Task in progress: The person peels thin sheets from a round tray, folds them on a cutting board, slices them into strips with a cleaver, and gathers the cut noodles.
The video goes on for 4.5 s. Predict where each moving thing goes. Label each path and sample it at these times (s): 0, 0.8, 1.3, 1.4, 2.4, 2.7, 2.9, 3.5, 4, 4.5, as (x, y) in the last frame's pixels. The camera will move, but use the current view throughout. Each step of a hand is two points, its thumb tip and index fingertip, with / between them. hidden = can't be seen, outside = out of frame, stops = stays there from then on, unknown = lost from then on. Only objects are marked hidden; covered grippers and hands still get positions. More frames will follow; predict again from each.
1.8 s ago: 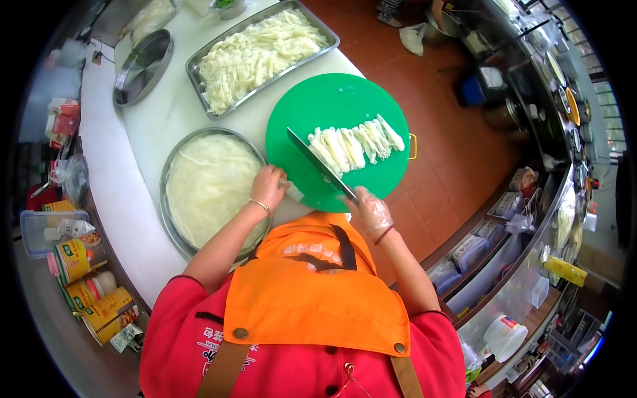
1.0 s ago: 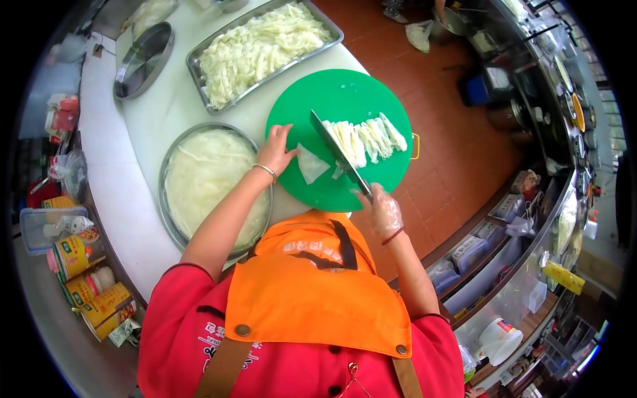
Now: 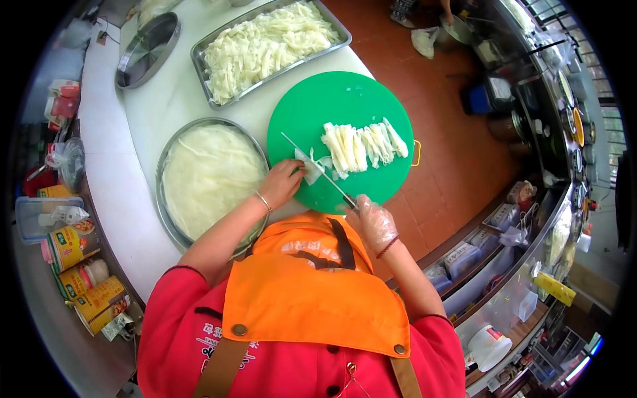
steel cleaver with black handle: (314, 164) (322, 153) (323, 98) (321, 94) stops
bunch of white noodle strips: (363, 145) (363, 145) (363, 145) (363, 145) (299, 25) (288, 9) (288, 12) hidden hidden hidden
small translucent noodle sheet scrap: (310, 168) (305, 164) (315, 156) (314, 155) hidden hidden hidden hidden hidden hidden
left hand: (299, 182)/(306, 173) (296, 184)/(298, 171) (314, 149)/(309, 146) (312, 149)/(303, 145) (304, 46)/(298, 46) (283, 15)/(273, 19) (281, 33)/(274, 20) (198, 145)/(192, 137) (184, 139)/(182, 136) (183, 143)/(178, 143)
right hand: (345, 209)/(359, 207) (352, 198)/(361, 198) (369, 110)/(374, 107) (367, 107)/(371, 100) (313, 39)/(324, 39) (305, 16)/(312, 11) (310, 23)/(311, 16) (375, 78)/(375, 88) (403, 172)/(403, 164) (395, 205)/(395, 214)

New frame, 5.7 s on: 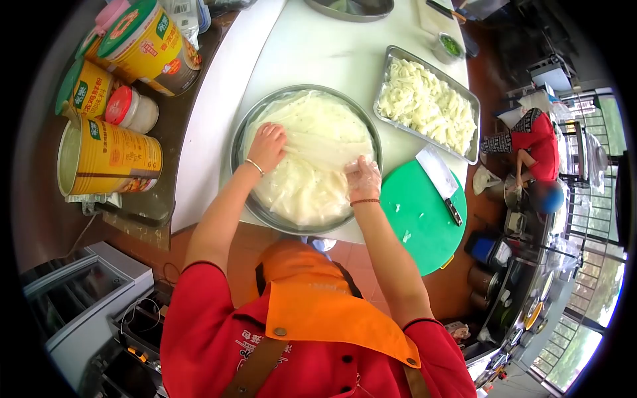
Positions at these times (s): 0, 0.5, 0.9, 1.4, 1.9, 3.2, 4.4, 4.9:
thin white noodle sheet: (310, 174) (309, 188) (312, 183) (305, 181) (357, 219) (428, 217) stops
thin white noodle sheet: hidden hidden hidden hidden (350, 172) (350, 172) (324, 155) (327, 157)
left hand: (283, 147)/(286, 141) (279, 215)/(278, 212) (274, 167)/(271, 156) (269, 161)/(265, 157) (295, 186)/(290, 182) (325, 139)/(326, 133) (286, 116)/(283, 113) (295, 108)/(290, 106)
right hand: (361, 160)/(359, 163) (362, 205)/(365, 205) (366, 164)/(365, 160) (348, 187)/(347, 182) (419, 237)/(414, 224) (457, 247)/(450, 252) (422, 218)/(418, 221) (404, 192)/(392, 193)

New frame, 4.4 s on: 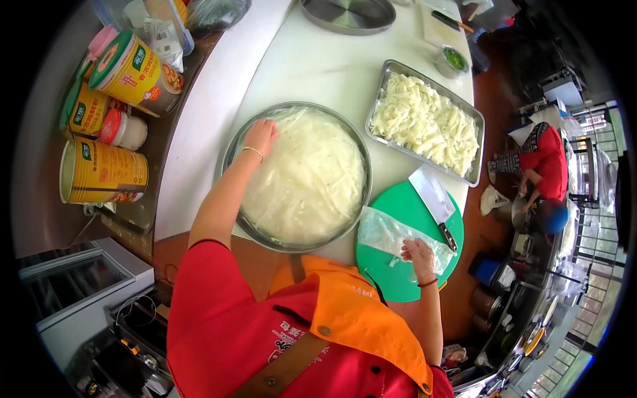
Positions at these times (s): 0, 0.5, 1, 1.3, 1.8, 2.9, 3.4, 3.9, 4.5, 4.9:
steel cleaver with black handle: (433, 199) (433, 199) (433, 199) (433, 199) (433, 199) (433, 199) (433, 199) (433, 199) (438, 198) (471, 242)
thin white noodle sheet: (302, 176) (302, 179) (311, 181) (299, 188) (312, 195) (357, 216) (473, 251) (428, 253) stops
left hand: (275, 134)/(273, 130) (283, 126)/(278, 124) (308, 195)/(308, 184) (278, 192)/(275, 185) (319, 239)/(321, 231) (310, 230)/(306, 226) (413, 223)/(410, 217) (390, 227)/(388, 221) (394, 252)/(413, 239) (472, 240)/(491, 244)
right hand: (409, 244)/(406, 245) (386, 217)/(375, 217) (325, 167)/(328, 171) (331, 161)/(333, 160) (365, 166)/(364, 161) (406, 202)/(404, 198) (500, 261)/(502, 259) (459, 259)/(460, 258) (450, 226)/(452, 225) (461, 273)/(464, 272)

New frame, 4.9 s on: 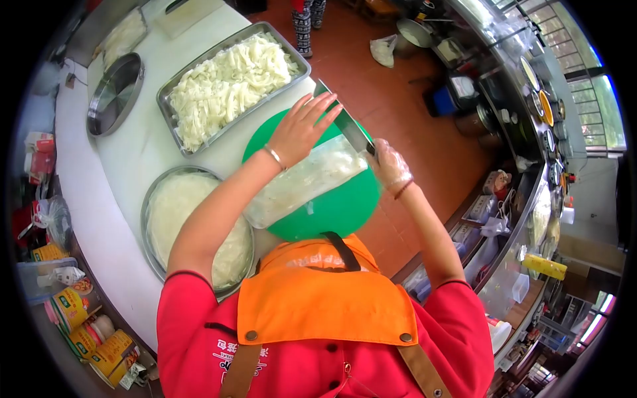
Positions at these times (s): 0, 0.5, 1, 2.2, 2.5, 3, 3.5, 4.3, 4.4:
steel cleaver with black handle: (344, 120) (365, 152) (364, 155) (351, 156) (348, 159) (339, 160) (329, 167) (316, 173) (316, 170)
left hand: (320, 128)/(340, 109) (348, 126)/(349, 126) (346, 132)/(345, 126) (334, 138)/(332, 133) (330, 141)/(328, 135) (321, 148)/(318, 140) (314, 157)/(309, 148) (298, 162)/(294, 153) (297, 160)/(292, 150)
right hand: (367, 154)/(372, 148) (374, 186)/(383, 184) (380, 191)/(388, 189) (368, 193)/(378, 191) (365, 197)/(375, 194) (355, 198)/(367, 196) (349, 205)/(360, 201) (335, 209)/(347, 204) (334, 209)/(347, 204)

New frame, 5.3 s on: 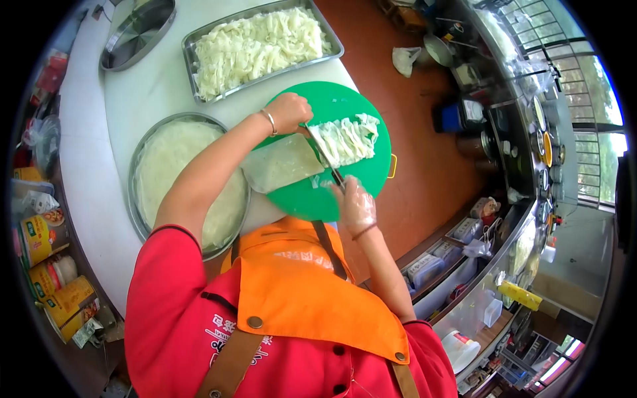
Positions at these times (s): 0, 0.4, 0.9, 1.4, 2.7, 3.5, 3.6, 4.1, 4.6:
steel cleaver with black handle: (320, 148) (312, 153) (302, 149) (295, 163) (276, 167) (305, 146) (326, 141) (395, 145) (337, 151)
bunch of white noodle strips: (345, 140) (345, 140) (345, 140) (345, 140) (345, 140) (345, 140) (345, 140) (321, 150) (323, 146)
left hand: (304, 140)/(298, 127) (297, 141)/(291, 128) (288, 143)/(282, 130) (280, 148)/(273, 134) (261, 157)/(254, 141) (263, 159)/(256, 149) (267, 161)/(261, 155) (285, 151)/(283, 151) (326, 128)/(308, 130)
right hand: (331, 187)/(344, 187) (324, 191)/(338, 192) (314, 189)/(328, 189) (307, 197)/(319, 195) (291, 206)/(303, 203) (331, 199)/(331, 195) (347, 197)/(347, 195) (401, 179)/(397, 192) (349, 188)/(352, 197)

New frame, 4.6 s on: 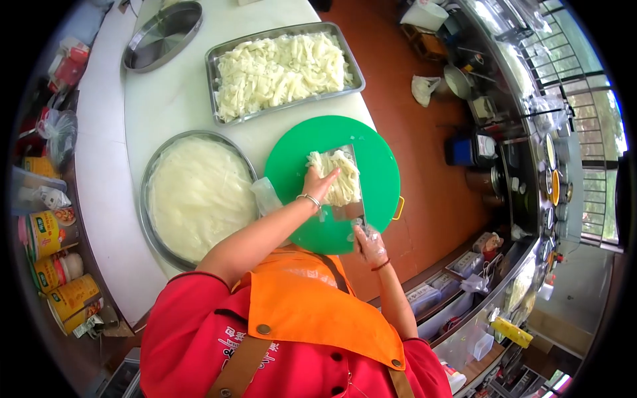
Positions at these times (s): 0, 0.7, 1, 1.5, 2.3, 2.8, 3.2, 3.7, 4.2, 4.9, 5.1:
steel cleaver with black handle: (348, 189) (288, 51) (296, 54) (342, 153) (352, 168) (353, 165) (342, 166) (330, 179) (335, 183) (324, 184) (313, 171)
bunch of white noodle strips: (335, 176) (259, 56) (261, 68) hidden hidden hidden hidden hidden hidden hidden hidden
small folded noodle sheet piece: (266, 197) (266, 197) (266, 197) (268, 199) (282, 207) (325, 187) stops
left hand: (340, 167)/(323, 165) (248, 60)/(243, 61) (235, 74)/(231, 64) (264, 190)/(262, 173) (290, 205)/(287, 199) (324, 177)/(325, 168) (306, 183)/(317, 174) (311, 193)/(324, 185) (309, 195)/(320, 189) (304, 198)/(314, 191) (305, 198)/(313, 192)
right hand: (355, 227)/(357, 235) (296, 83)/(306, 93) (316, 91)/(329, 94) (366, 194)/(374, 192) (363, 209)/(370, 202) (362, 201)/(369, 200) (357, 205)/(362, 207) (348, 216)/(352, 215) (351, 217)/(356, 218) (342, 220)/(349, 219) (328, 207)/(337, 207)

